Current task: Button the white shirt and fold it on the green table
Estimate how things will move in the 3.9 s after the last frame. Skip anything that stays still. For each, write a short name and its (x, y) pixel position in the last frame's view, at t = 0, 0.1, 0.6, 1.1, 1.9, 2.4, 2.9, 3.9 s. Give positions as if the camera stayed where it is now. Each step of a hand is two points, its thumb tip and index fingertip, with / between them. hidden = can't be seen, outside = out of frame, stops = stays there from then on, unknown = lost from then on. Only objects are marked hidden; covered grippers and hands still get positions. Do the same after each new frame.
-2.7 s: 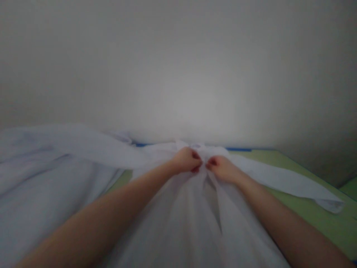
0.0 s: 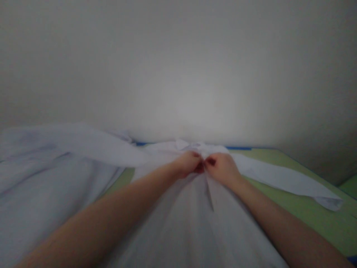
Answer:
right hand: (206, 163)/(206, 166) (207, 163)/(209, 167) (206, 165)/(208, 168) (206, 164)/(209, 168) (209, 157)/(209, 161) (209, 162)/(212, 166) (209, 159)/(209, 163) (207, 157)/(207, 158)

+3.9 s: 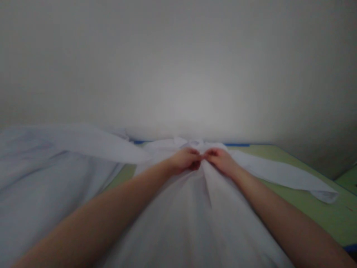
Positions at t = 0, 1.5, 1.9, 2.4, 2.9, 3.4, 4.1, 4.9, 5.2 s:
left hand: (205, 157)/(200, 162) (196, 163)/(193, 162) (192, 175)/(190, 175) (195, 167)/(193, 170) (201, 162)/(197, 164) (200, 160)/(198, 163) (200, 160)/(199, 163) (202, 158)/(198, 162) (205, 160)/(202, 164)
right hand: (204, 156)/(204, 158) (206, 169)/(207, 162) (205, 169)/(207, 170) (203, 165)/(202, 168) (203, 161)/(203, 166) (205, 158)/(205, 162) (206, 163)/(202, 166) (203, 160)/(203, 161) (206, 162)/(205, 163)

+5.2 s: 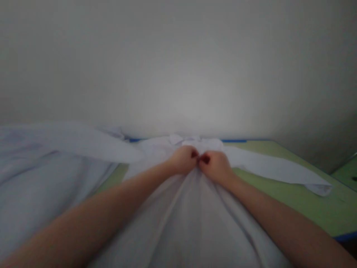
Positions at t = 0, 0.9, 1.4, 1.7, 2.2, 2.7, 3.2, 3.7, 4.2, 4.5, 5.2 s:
left hand: (199, 158)/(197, 163) (201, 156)/(196, 160) (195, 151)/(191, 155) (187, 140)/(184, 144) (191, 148)/(184, 148) (205, 157)/(201, 161) (201, 163)/(197, 164) (199, 160)/(200, 161) (198, 159)/(200, 161) (200, 158)/(200, 159) (202, 166)/(199, 168)
right hand: (201, 161)/(200, 161) (205, 157)/(207, 159) (196, 166)/(205, 163) (196, 173)/(202, 167) (197, 162)/(202, 165) (204, 153)/(206, 160) (212, 148)/(207, 152) (207, 155)/(208, 154) (199, 163)/(206, 163) (207, 155)/(207, 162) (209, 162)/(212, 166)

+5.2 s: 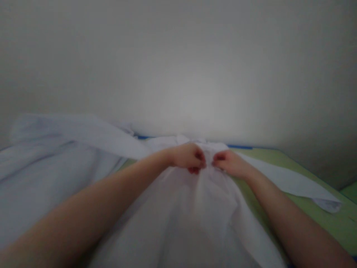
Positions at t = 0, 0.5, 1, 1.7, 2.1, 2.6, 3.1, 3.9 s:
right hand: (213, 165)/(216, 169) (212, 156)/(215, 161) (210, 163)/(209, 165) (211, 164)/(207, 164) (210, 167)/(206, 165) (207, 165)/(204, 164) (210, 164)/(209, 165) (206, 170)/(206, 151)

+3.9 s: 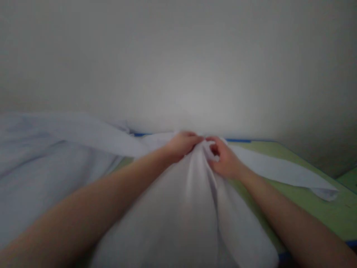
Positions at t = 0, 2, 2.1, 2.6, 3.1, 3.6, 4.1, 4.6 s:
white long-sleeved shirt: (195, 190) (188, 192) (189, 193) (188, 195) (182, 194) (179, 192) stops

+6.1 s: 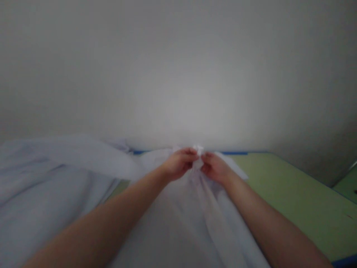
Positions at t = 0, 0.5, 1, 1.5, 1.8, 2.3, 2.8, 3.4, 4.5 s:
left hand: (199, 158)/(198, 156) (196, 151)/(193, 151) (197, 150)/(192, 150) (198, 153)/(197, 151) (195, 152)/(195, 153) (192, 153)/(195, 155) (193, 155)/(196, 155) (195, 154)/(195, 159) (194, 153)/(194, 154)
right hand: (201, 157)/(197, 156) (206, 148)/(204, 149) (200, 150)/(200, 155) (199, 151)/(199, 155) (198, 152)/(199, 158) (198, 154)/(198, 159) stops

